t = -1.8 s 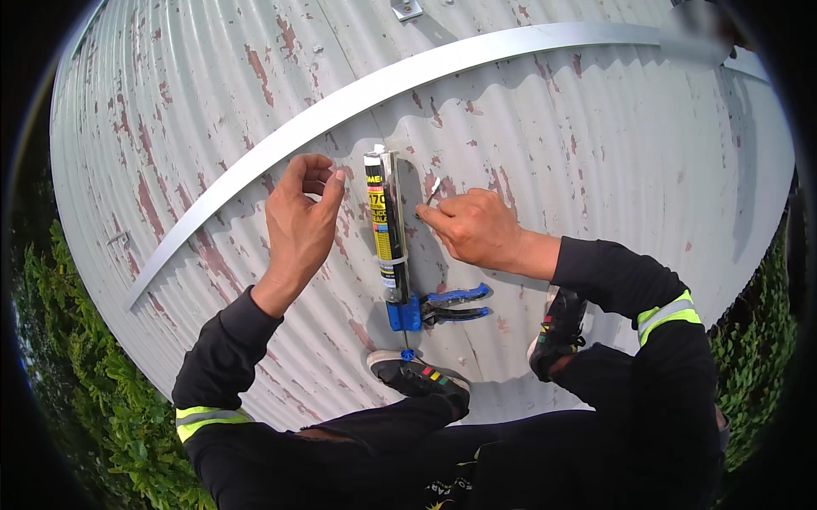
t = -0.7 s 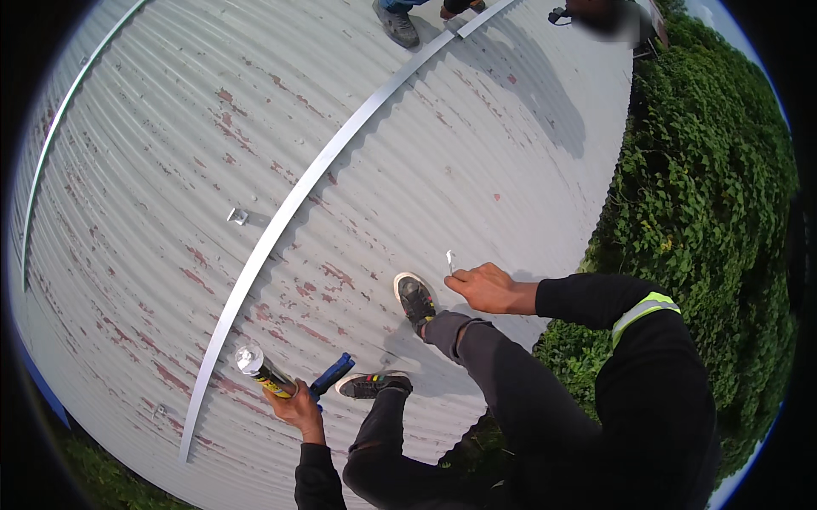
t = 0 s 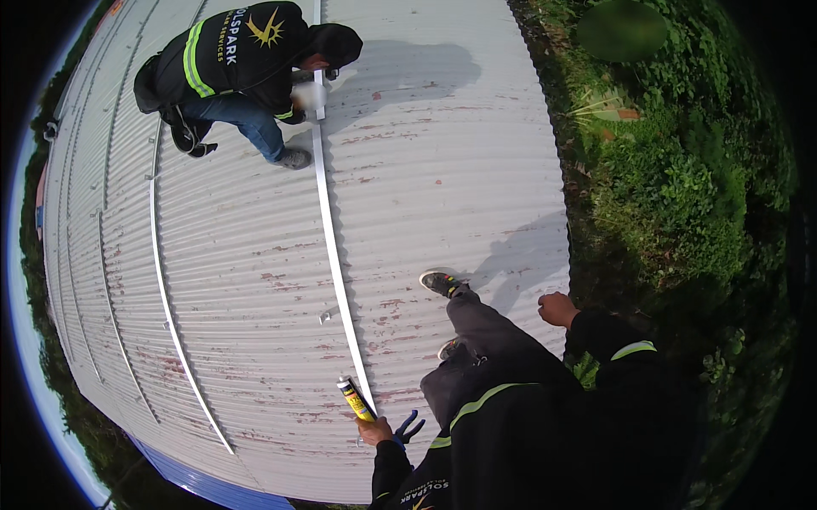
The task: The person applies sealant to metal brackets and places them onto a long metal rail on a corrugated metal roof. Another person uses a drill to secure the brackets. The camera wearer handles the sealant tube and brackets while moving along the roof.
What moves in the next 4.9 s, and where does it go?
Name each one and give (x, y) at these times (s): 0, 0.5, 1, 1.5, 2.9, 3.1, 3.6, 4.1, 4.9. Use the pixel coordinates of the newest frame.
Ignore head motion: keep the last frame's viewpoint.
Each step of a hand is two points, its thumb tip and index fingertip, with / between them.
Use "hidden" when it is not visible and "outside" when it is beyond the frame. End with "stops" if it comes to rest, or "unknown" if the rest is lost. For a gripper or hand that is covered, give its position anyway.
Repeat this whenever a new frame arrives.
blue caulking gun with yellow sealant tube: (365, 413) (340, 359) (367, 358) (364, 284) (358, 35) (354, 39) (342, 52) (338, 65) (335, 71)
long brass screw with sealant-coated tip: hidden hidden hidden (504, 86) outside outside outside outside (300, 9)
left hand: (379, 419)/(362, 418) (357, 362)/(339, 362) (381, 363)/(363, 365) (383, 295)/(364, 297) (369, 44)/(345, 43) (364, 49)/(340, 48) (355, 61)/(328, 62) (350, 74)/(322, 77) (347, 84)/(319, 85)
right hand: (541, 309)/(543, 308) (548, 273)/(549, 277) (551, 226)/(553, 232) (519, 95)/(516, 95) outside outside outside outside outside/(299, 0)

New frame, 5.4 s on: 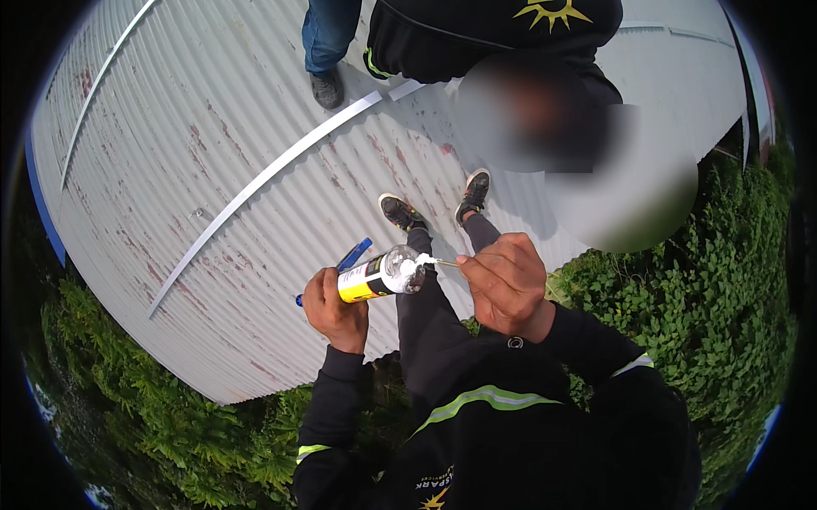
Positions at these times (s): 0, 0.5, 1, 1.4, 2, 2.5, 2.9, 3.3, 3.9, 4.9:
blue caulking gun with yellow sealant tube: (363, 280) (358, 224) (362, 228) (371, 216) (374, 205) (375, 202) (376, 202) (376, 201) (370, 210) (368, 203)
long brass screw with sealant-coated tip: (442, 261) (417, 141) (404, 79) (397, 75) (396, 66) (391, 74) (390, 77) (394, 88) (393, 108) (399, 112)
left hand: (353, 284)/(334, 268) (364, 214)/(347, 212) (375, 213)/(351, 220) (380, 211)/(358, 210) (374, 208)/(353, 204) (375, 208)/(357, 200) (377, 208)/(358, 201) (379, 207)/(361, 196) (383, 201)/(358, 202) (378, 196)/(359, 195)
right hand: (474, 275)/(463, 258) (423, 144)/(423, 143) (411, 80)/(410, 79) (402, 75)/(401, 74) (401, 65)/(402, 64) (390, 77)/(393, 75) (390, 83)/(390, 78) (400, 90)/(396, 87) (401, 108)/(397, 109) (404, 112)/(403, 116)

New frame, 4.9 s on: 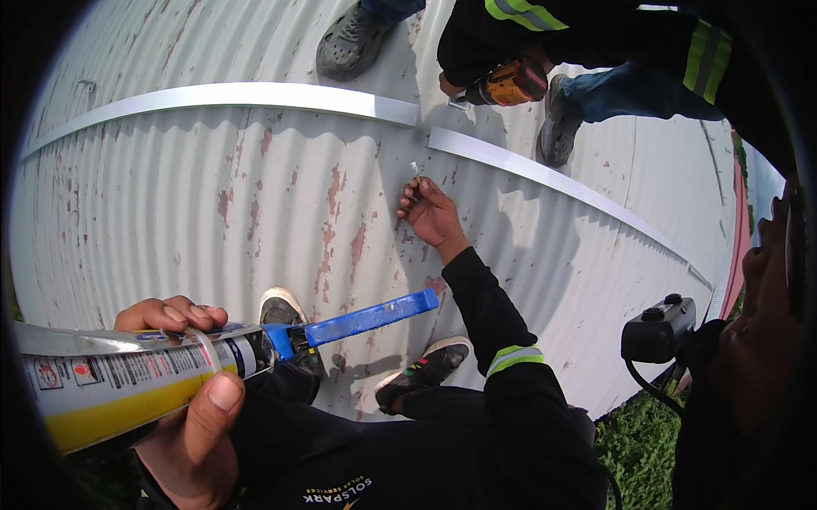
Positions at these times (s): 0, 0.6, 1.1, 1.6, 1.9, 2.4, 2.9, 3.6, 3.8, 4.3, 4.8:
left hand: (230, 382)/(174, 309) (238, 379)/(177, 304) (240, 381)/(175, 306) (241, 383)/(180, 304) (244, 382)/(177, 302) (247, 380)/(177, 300) (246, 384)/(176, 304) (247, 385)/(180, 306) (249, 379)/(182, 303) (249, 379)/(179, 300) (247, 386)/(178, 310)

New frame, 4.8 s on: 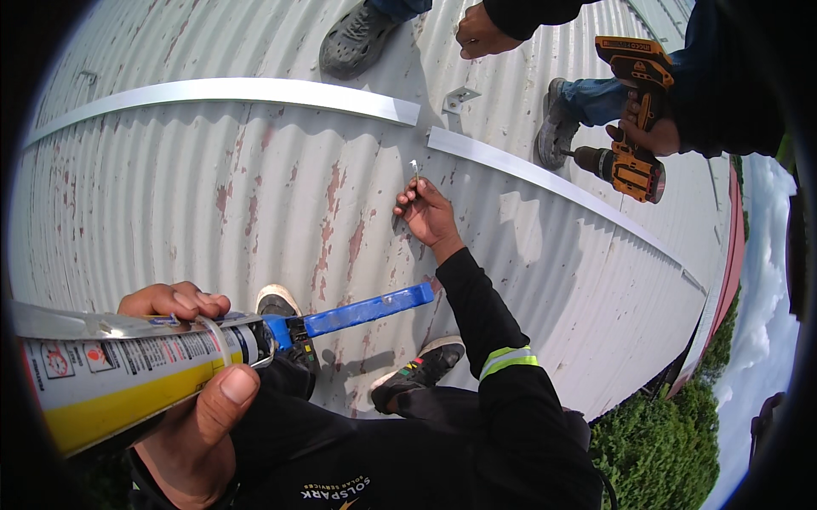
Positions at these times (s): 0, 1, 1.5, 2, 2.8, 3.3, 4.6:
blue caulking gun with yellow sealant tube: (183, 363) (258, 323) (326, 308) (254, 279) (299, 290) (285, 279) (253, 317)
long brass screw with sealant-coated tip: (416, 173) (454, 165) (576, 285) (548, 287) (556, 302) (547, 297) (704, 328)
left hand: (250, 376)/(180, 298) (219, 316)/(210, 270) (289, 266)/(270, 248) (311, 293)/(293, 251) (376, 337)/(362, 307) (362, 333)/(353, 293) (318, 346)/(296, 290)
right hand: (423, 180)/(414, 185) (461, 183)/(452, 197) (572, 315)/(542, 333) (542, 317)/(540, 300) (518, 376)/(514, 318) (508, 375)/(508, 310) (676, 494)/(695, 364)

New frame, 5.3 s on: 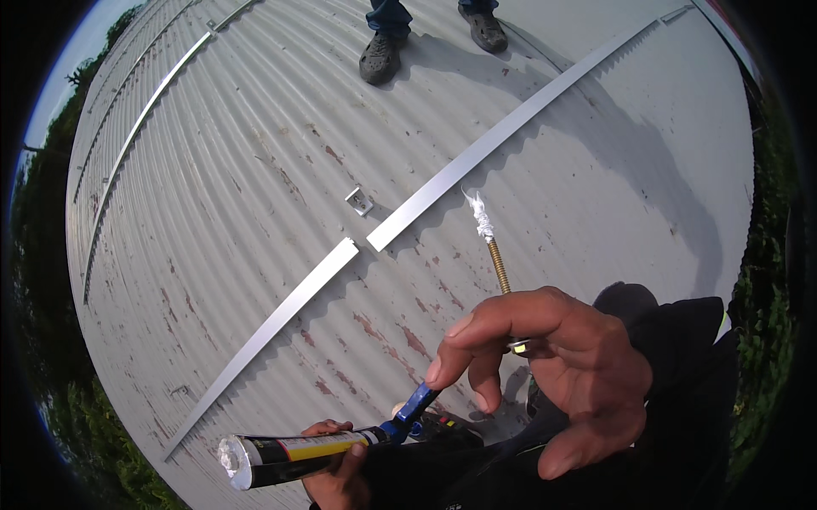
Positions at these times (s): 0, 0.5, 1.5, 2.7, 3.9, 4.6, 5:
blue caulking gun with yellow sealant tube: (322, 449) (350, 427) (367, 426) (450, 287) (414, 362) (417, 360) (413, 337)
long brass screw with sealant-coated tip: (497, 265) (449, 327) (421, 323) hidden hidden (380, 294) (470, 241)
left hand: (358, 445)/(338, 423) (401, 431)/(371, 424) (411, 432)/(376, 416) (349, 314)/(396, 306) (427, 333)/(440, 332) (414, 322)/(432, 326) (406, 313)/(416, 330)
right hand: (530, 483)/(467, 320) (474, 351)/(439, 355) (453, 367)/(425, 351) (493, 180)/(469, 173) (436, 416)/(391, 370) (445, 419)/(407, 369) (524, 315)/(432, 288)

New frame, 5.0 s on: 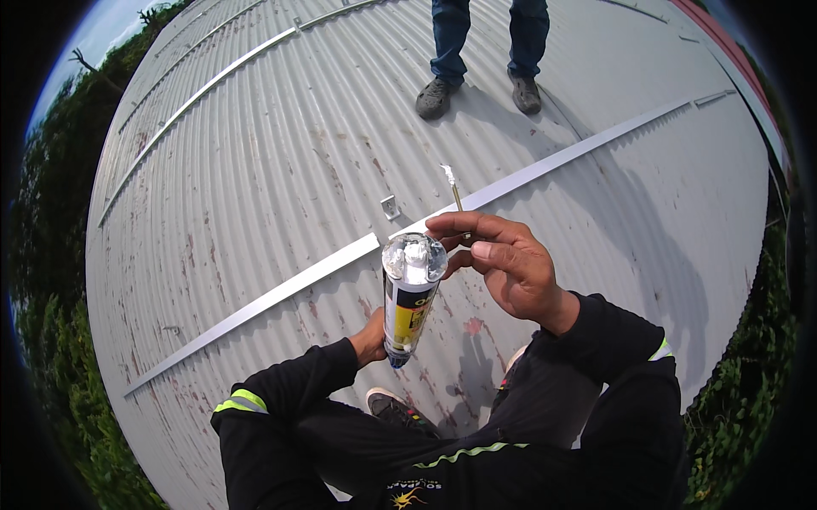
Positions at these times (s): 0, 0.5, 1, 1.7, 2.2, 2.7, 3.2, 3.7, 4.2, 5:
blue caulking gun with yellow sealant tube: (406, 316) (394, 314) (396, 318) (400, 322) (406, 321) (407, 317) (462, 300) (482, 295) (500, 258) (503, 262)
long brass screw with sealant-coated tip: (457, 199) (489, 221) (474, 251) (449, 255) (458, 257) (481, 245) (465, 195) (471, 208) (510, 167) (511, 173)
left hand: (406, 294)/(410, 313) (399, 286)/(401, 311) (403, 289)/(401, 313) (401, 293)/(404, 312) (398, 303)/(417, 314) (397, 303)/(414, 314) (445, 300)/(464, 308) (459, 294)/(467, 305) outside outside
right hand: (479, 242)/(434, 223) (515, 243)/(503, 225) (504, 249)/(483, 252) (472, 255)/(463, 259) (481, 253)/(474, 270) (504, 227)/(503, 271) (486, 216)/(448, 238) (495, 231)/(475, 254) (525, 198)/(504, 212) (532, 201)/(508, 209)

